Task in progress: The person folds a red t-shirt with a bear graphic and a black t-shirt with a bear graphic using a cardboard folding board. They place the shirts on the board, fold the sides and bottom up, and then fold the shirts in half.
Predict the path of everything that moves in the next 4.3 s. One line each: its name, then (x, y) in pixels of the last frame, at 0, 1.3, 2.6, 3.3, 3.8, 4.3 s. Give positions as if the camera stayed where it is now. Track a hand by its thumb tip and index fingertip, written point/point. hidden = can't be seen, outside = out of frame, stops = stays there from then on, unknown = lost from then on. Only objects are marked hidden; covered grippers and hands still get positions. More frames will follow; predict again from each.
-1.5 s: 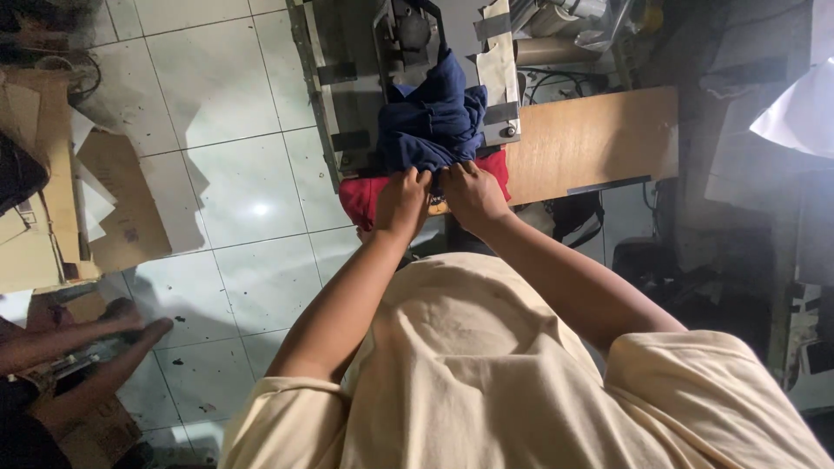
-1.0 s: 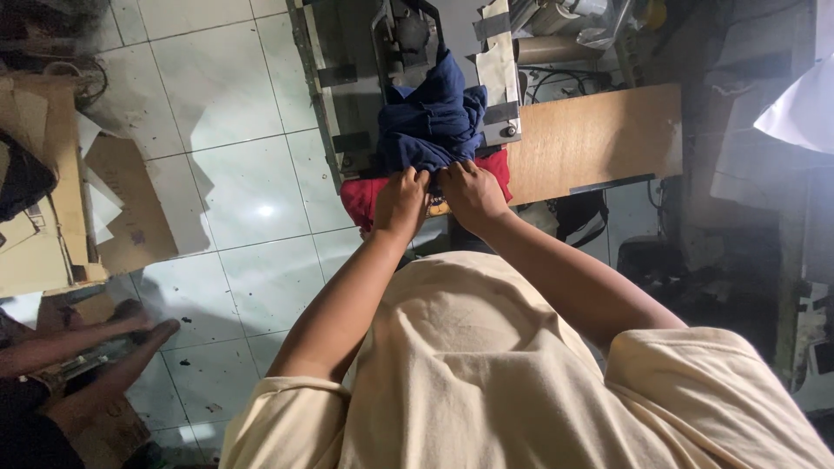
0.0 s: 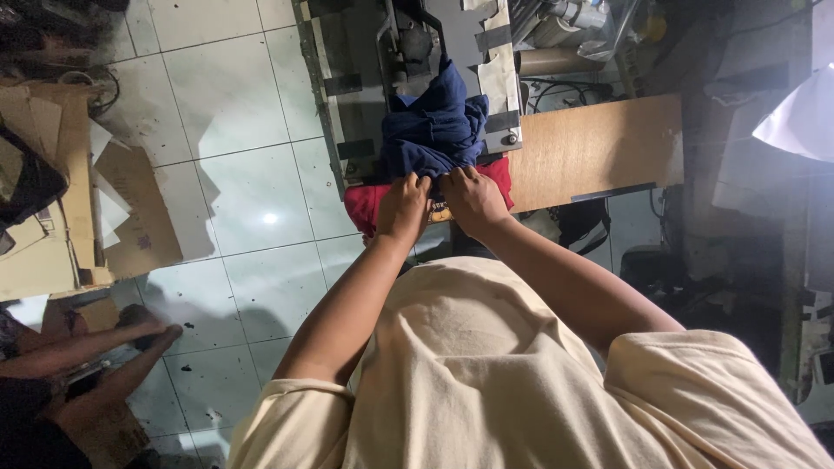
heat press lid with blue cloth-wrapped handle: (420, 89) (420, 88) outside (412, 12) stops
left hand: (429, 203)/(425, 190) (432, 208)/(428, 178) outside (372, 135)/(367, 115) (381, 163)/(372, 143) (363, 172)/(341, 159)
right hand: (447, 197)/(451, 195) (456, 205)/(451, 174) outside (484, 101)/(481, 91) (458, 146)/(462, 125) (491, 140)/(511, 117)

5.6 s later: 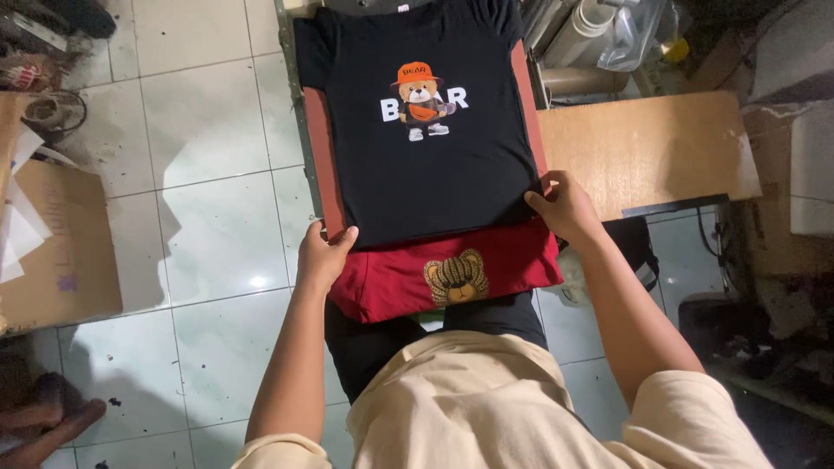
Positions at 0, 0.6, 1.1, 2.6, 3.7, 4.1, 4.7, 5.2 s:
black t-shirt with bear graphic: (424, 124) (426, 122) (428, 121) (444, 149) (472, 129) (465, 72) (431, 143) (431, 144)
left hand: (353, 228)/(324, 224) (351, 190)/(326, 178) (354, 161)/(344, 165) (353, 188)/(350, 187) (303, 163)/(285, 168) (258, 68)/(231, 31) (341, 225)/(346, 220) (352, 190)/(338, 181)
right hand: (528, 199)/(543, 189) (522, 158)/(536, 147) (513, 130)/(523, 132) (527, 168)/(531, 161) (614, 116)/(642, 87) (679, 26)/(679, 24) (539, 205)/(537, 199) (518, 163)/(532, 156)

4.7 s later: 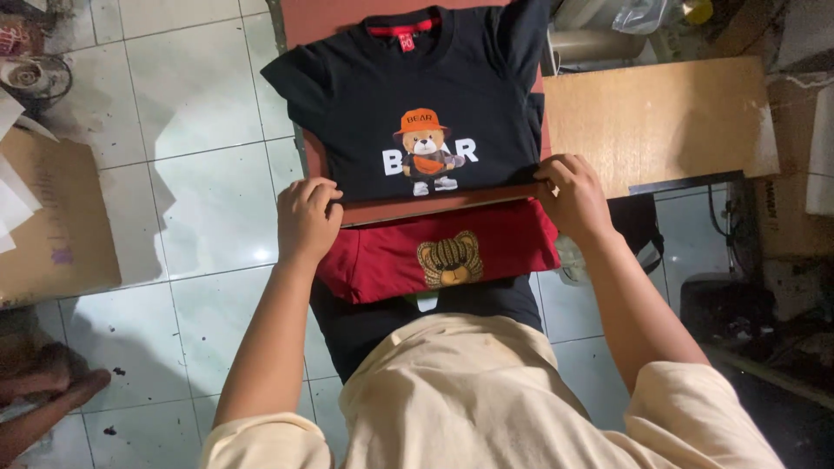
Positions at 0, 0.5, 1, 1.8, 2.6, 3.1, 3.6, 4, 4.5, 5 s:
black t-shirt with bear graphic: (420, 117) (419, 119) (423, 121) (423, 125) (423, 126) (426, 129) (426, 130) (437, 151) (440, 84) (432, 130)
left hand: (332, 203)/(337, 199) (342, 166)/(327, 157) (343, 149)/(322, 139) (343, 155)/(324, 148) (342, 151)/(318, 138) (361, 127)/(356, 115) (363, 132)/(358, 127) (363, 140)/(356, 113) (310, 144)/(324, 127) (404, 178)/(414, 149)
right hand: (541, 184)/(539, 178) (520, 139)/(535, 131) (533, 136)/(543, 130) (522, 140)/(544, 128) (530, 144)/(539, 128) (507, 116)/(509, 103) (507, 118)/(509, 112) (525, 128)/(529, 109) (561, 111)/(547, 102) (460, 166)/(461, 130)

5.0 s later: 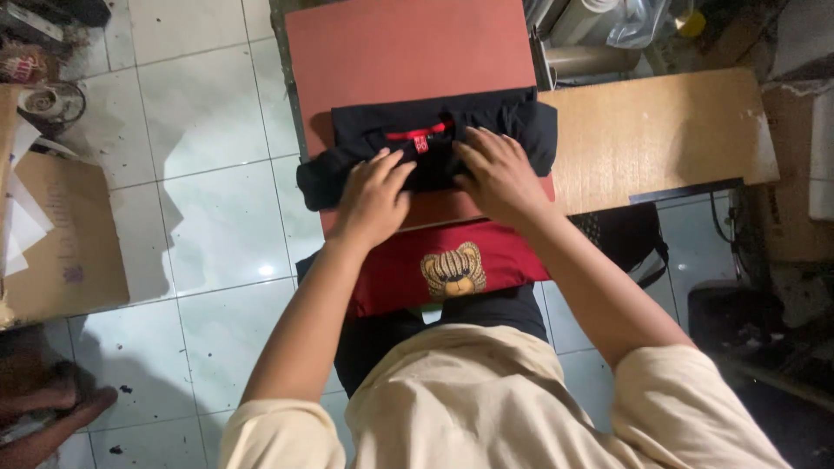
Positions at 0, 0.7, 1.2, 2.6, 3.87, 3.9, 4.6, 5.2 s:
black t-shirt with bear graphic: (430, 146) (431, 148) (432, 148) (444, 273) stops
left hand: (404, 192)/(414, 165) (352, 201)/(356, 182) (346, 197)/(350, 186) (359, 264)/(341, 254) (366, 259)/(335, 251) (365, 259)/(335, 251) (432, 259)/(427, 245) (371, 238)/(340, 211)
right hand: (458, 180)/(458, 145) (517, 175)/(515, 158) (528, 174)/(523, 157) (518, 235)/(559, 208) (509, 232)/(529, 217) (510, 231)/(530, 216) (454, 259)/(454, 239) (520, 221)/(542, 180)

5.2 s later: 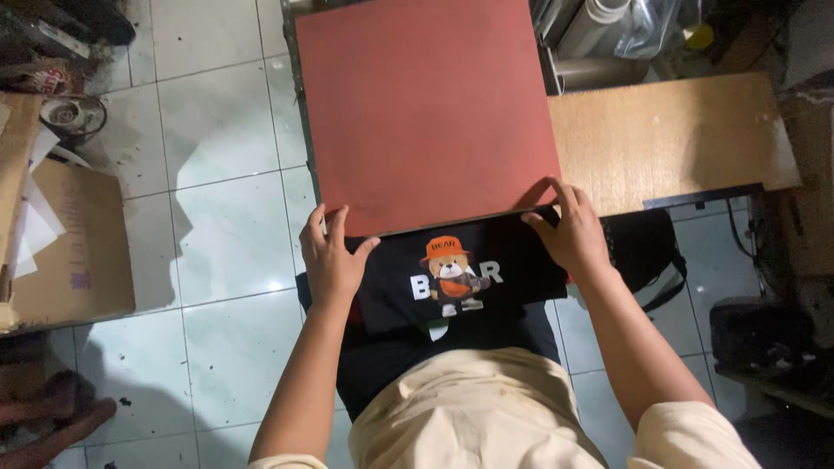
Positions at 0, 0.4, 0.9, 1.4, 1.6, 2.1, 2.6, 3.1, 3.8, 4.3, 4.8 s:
black t-shirt with bear graphic: (450, 271) (451, 271) (445, 217) (439, 211) (439, 211) (439, 211) (439, 211) (438, 207) (436, 207) (444, 202) (440, 189)
left hand: (374, 238)/(343, 209) (378, 238)/(338, 208) (369, 186)/(334, 157) (410, 180)/(392, 139) (403, 175)/(391, 142) (397, 175)/(388, 145) (398, 170)/(388, 142) (400, 209)/(400, 198) (425, 256)/(424, 212) (421, 259)/(417, 225) (398, 215)/(398, 206)
right hand: (528, 221)/(550, 179) (528, 210)/(552, 175) (516, 158)/(538, 120) (468, 167)/(467, 130) (466, 165)/(463, 136) (463, 158)/(463, 136) (459, 162)/(463, 135) (497, 183)/(500, 183) (485, 208)/(492, 190) (498, 231)/(505, 208) (493, 216)/(491, 191)

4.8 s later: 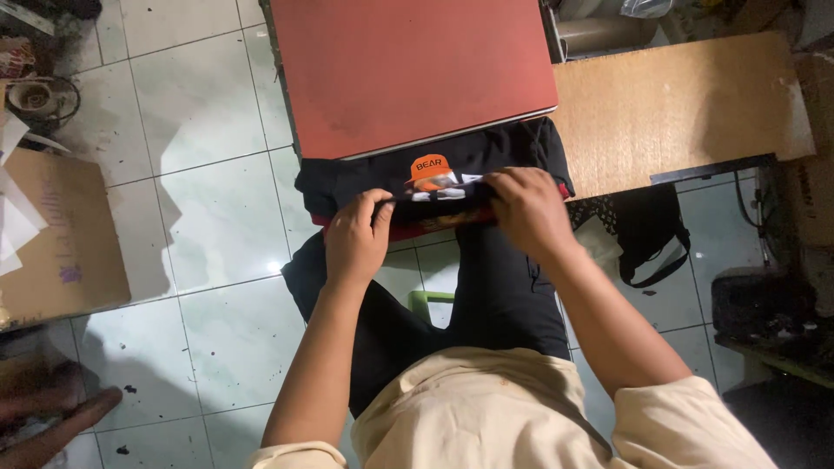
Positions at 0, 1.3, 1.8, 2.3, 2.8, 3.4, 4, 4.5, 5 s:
black t-shirt with bear graphic: (433, 176) (432, 174) (435, 194) (435, 192) (434, 195) (438, 140) (457, 167) (408, 15) (410, 58)
left hand: (389, 206)/(389, 197) (342, 210)/(337, 212) (367, 238)/(337, 209) (344, 220)/(324, 206) (352, 230)/(349, 241) (311, 180)/(280, 119) (305, 203)/(287, 142) (277, 10)/outside (325, 141)/(322, 144)
right hand: (490, 203)/(487, 177) (566, 182)/(555, 163) (545, 203)/(559, 173) (549, 181)/(555, 167) (540, 178)/(547, 178) (594, 117)/(631, 42) (635, 155)/(639, 73) outside (530, 110)/(535, 102)

